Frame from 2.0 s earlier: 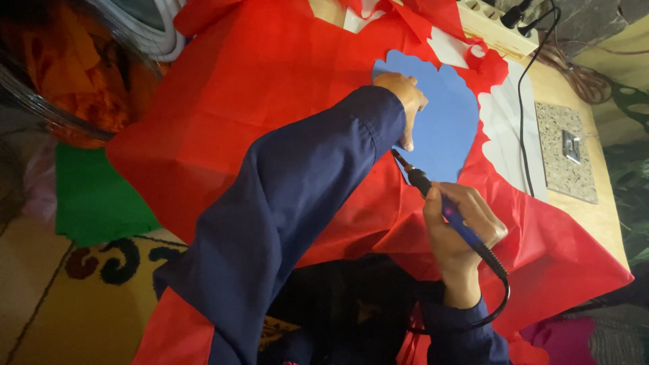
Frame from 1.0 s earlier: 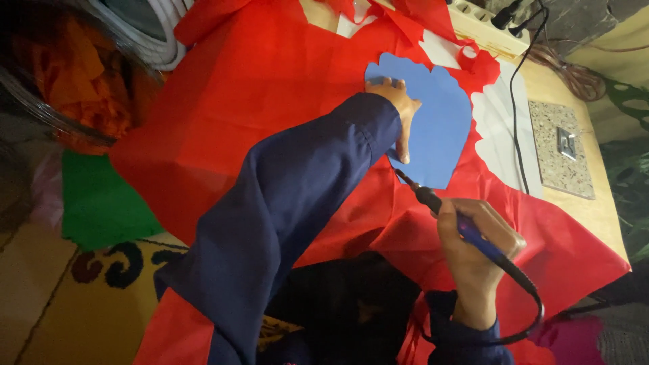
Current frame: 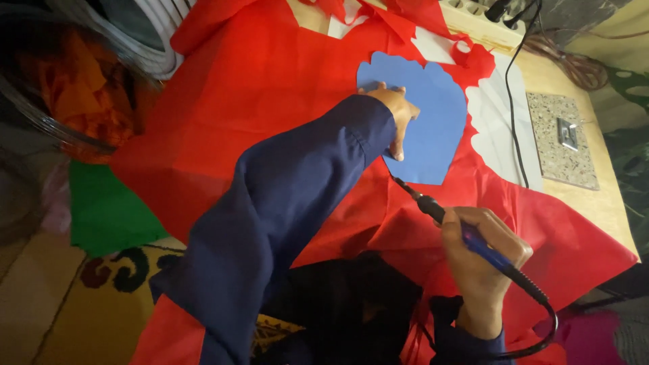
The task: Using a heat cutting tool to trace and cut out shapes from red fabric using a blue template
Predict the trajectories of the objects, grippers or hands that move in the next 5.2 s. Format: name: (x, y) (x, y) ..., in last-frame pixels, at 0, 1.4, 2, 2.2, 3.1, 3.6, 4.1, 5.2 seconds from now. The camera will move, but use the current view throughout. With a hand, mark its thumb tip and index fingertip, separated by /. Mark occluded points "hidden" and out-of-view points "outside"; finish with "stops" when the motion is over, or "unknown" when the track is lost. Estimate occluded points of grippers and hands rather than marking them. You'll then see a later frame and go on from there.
blue and black heat cutting tool: (462, 232) (466, 236) (503, 227) (494, 219) (494, 204) (500, 198) (505, 198) (521, 198)
left hand: (400, 164)/(409, 119) (400, 173)/(414, 122) (401, 177)/(414, 120) (403, 180)/(416, 113) (406, 182)/(418, 113) (406, 182)/(417, 115) (404, 183)/(419, 117) (420, 180)/(424, 126)
right hand: (455, 211)/(450, 218) (458, 213)/(455, 220) (496, 208)/(492, 211) (485, 200)/(481, 206) (486, 190)/(480, 193) (491, 186)/(487, 192) (498, 185)/(493, 191) (514, 186)/(506, 194)

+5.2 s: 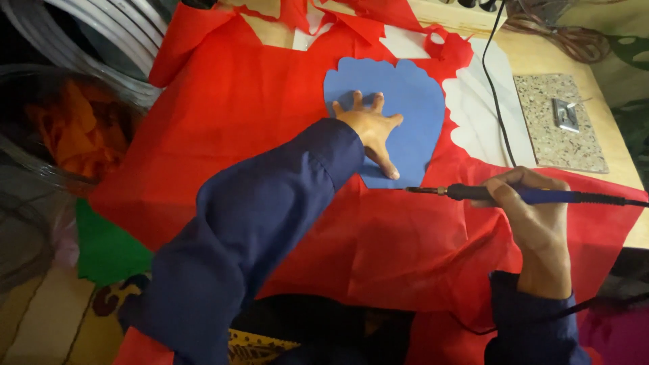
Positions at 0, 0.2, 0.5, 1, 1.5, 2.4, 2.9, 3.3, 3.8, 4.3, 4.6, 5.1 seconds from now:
blue and black heat cutting tool: (502, 194) (507, 194) (513, 195) (522, 197) (541, 206) (466, 195) (467, 195) (478, 193) (501, 191) (516, 195) (523, 196) (515, 216)
right hand: (493, 181)/(485, 190) (496, 183)/(489, 191) (504, 181)/(499, 189) (513, 184)/(509, 192) (538, 193)/(534, 198) (458, 184)/(454, 189) (458, 183)/(454, 192) (467, 183)/(464, 189) (488, 180)/(484, 187) (509, 181)/(504, 189) (516, 185)/(510, 191) (509, 193)/(507, 199)

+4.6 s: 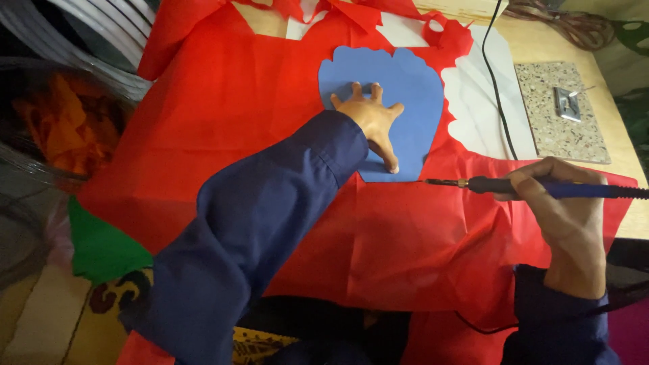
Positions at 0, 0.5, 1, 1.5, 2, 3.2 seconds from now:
blue and black heat cutting tool: (523, 188) (516, 209) (468, 194) (456, 199) (442, 226) hidden
right hand: (517, 176)/(510, 183) (509, 186)/(507, 191) (457, 170)/(454, 179) (446, 176)/(443, 186) (432, 201)/(429, 214) unknown

